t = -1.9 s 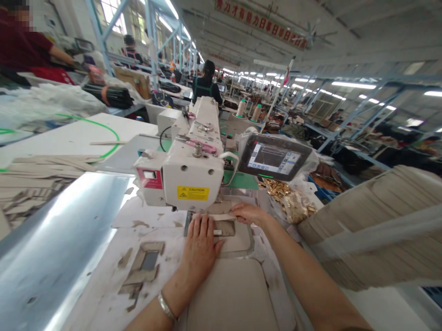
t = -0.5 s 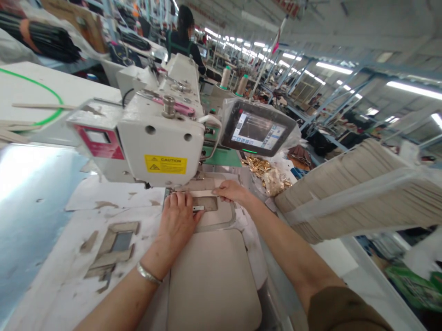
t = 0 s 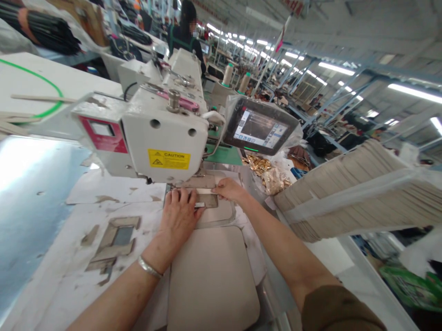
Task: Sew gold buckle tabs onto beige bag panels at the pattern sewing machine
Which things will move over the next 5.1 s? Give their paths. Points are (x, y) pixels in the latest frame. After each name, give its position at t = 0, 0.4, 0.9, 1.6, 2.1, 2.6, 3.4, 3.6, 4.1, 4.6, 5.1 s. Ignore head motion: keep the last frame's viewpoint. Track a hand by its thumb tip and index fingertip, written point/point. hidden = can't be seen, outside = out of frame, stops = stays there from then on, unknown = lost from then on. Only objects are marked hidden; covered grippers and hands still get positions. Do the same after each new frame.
beige bag panel: (206, 204) (206, 204) (206, 204) (206, 204) (206, 204) (206, 204) (206, 204) (206, 204) (197, 206) (172, 208) (168, 203)
beige strap tab with gold buckle: (200, 191) (201, 190) (201, 190) (201, 191) (197, 192) (194, 193) (197, 192) (196, 192) (190, 191) (165, 191) (165, 187)
left hand: (201, 207)/(196, 191) (200, 207)/(196, 191) (200, 207)/(195, 191) (200, 207)/(195, 191) (200, 208)/(202, 195) (205, 205)/(211, 192) (192, 208)/(183, 192) (186, 209)/(181, 199) (182, 206)/(172, 200) (158, 207)/(143, 204) (154, 202)/(141, 198)
right hand: (212, 191)/(217, 194) (212, 188)/(219, 189) (212, 188)/(220, 188) (213, 190)/(219, 189) (216, 191)/(216, 190) (218, 192)/(213, 189) (215, 192)/(217, 191) (216, 192)/(217, 191) (208, 192)/(210, 192) (186, 193)/(188, 192) (183, 189)/(184, 189)

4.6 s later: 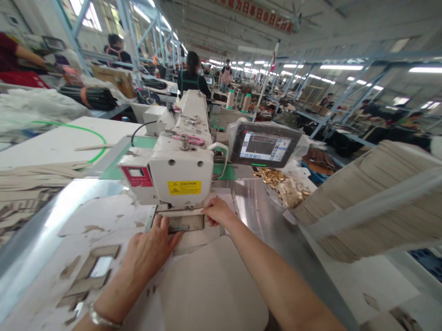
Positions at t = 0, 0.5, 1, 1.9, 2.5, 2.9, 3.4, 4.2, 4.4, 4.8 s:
beige bag panel: (191, 229) (187, 225) (207, 222) (215, 223) (276, 195) (296, 228) (299, 239) outside stops
beige strap tab with gold buckle: (184, 213) (184, 209) (203, 207) (210, 210) (263, 195) (268, 221) (274, 232) hidden hidden hidden
beige bag panel: (211, 287) (211, 287) (211, 287) (211, 287) (211, 287) (211, 287) (211, 287) (257, 291) (259, 294) (248, 266)
left hand: (179, 229)/(166, 227) (176, 224)/(165, 222) (191, 235)/(190, 223) (205, 254)/(208, 245) (223, 247)/(217, 230) (256, 243)/(248, 240) (265, 262)/(253, 273) (231, 262)/(231, 251) (231, 267)/(231, 269) (235, 276)/(241, 260)
right hand: (203, 213)/(205, 212) (200, 209)/(201, 209) (221, 206)/(221, 206) (231, 209)/(232, 209) (280, 190)/(283, 188) (291, 200)/(292, 197) (291, 206)/(291, 198) (338, 273)/(336, 267) (276, 272)/(279, 259) (270, 241)/(269, 239)

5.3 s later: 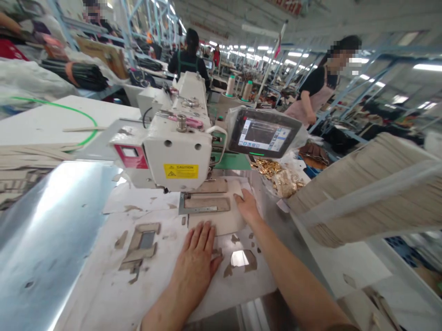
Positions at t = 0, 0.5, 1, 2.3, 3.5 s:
left hand: (217, 253)/(215, 229) (219, 248)/(210, 221) (219, 247)/(218, 221) (213, 249)/(204, 228) (209, 246)/(204, 229)
right hand: (236, 195)/(235, 195) (236, 193)/(238, 183) (233, 244)/(229, 223) (240, 228)/(236, 220) (232, 204)/(232, 190)

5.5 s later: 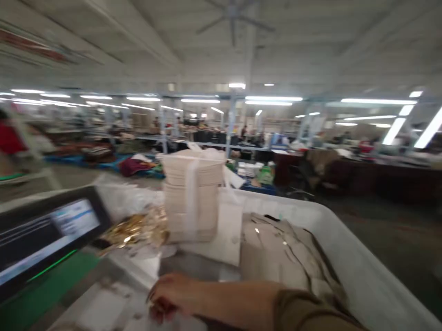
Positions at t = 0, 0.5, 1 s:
beige strap tab with gold buckle: (151, 303) (162, 329) outside

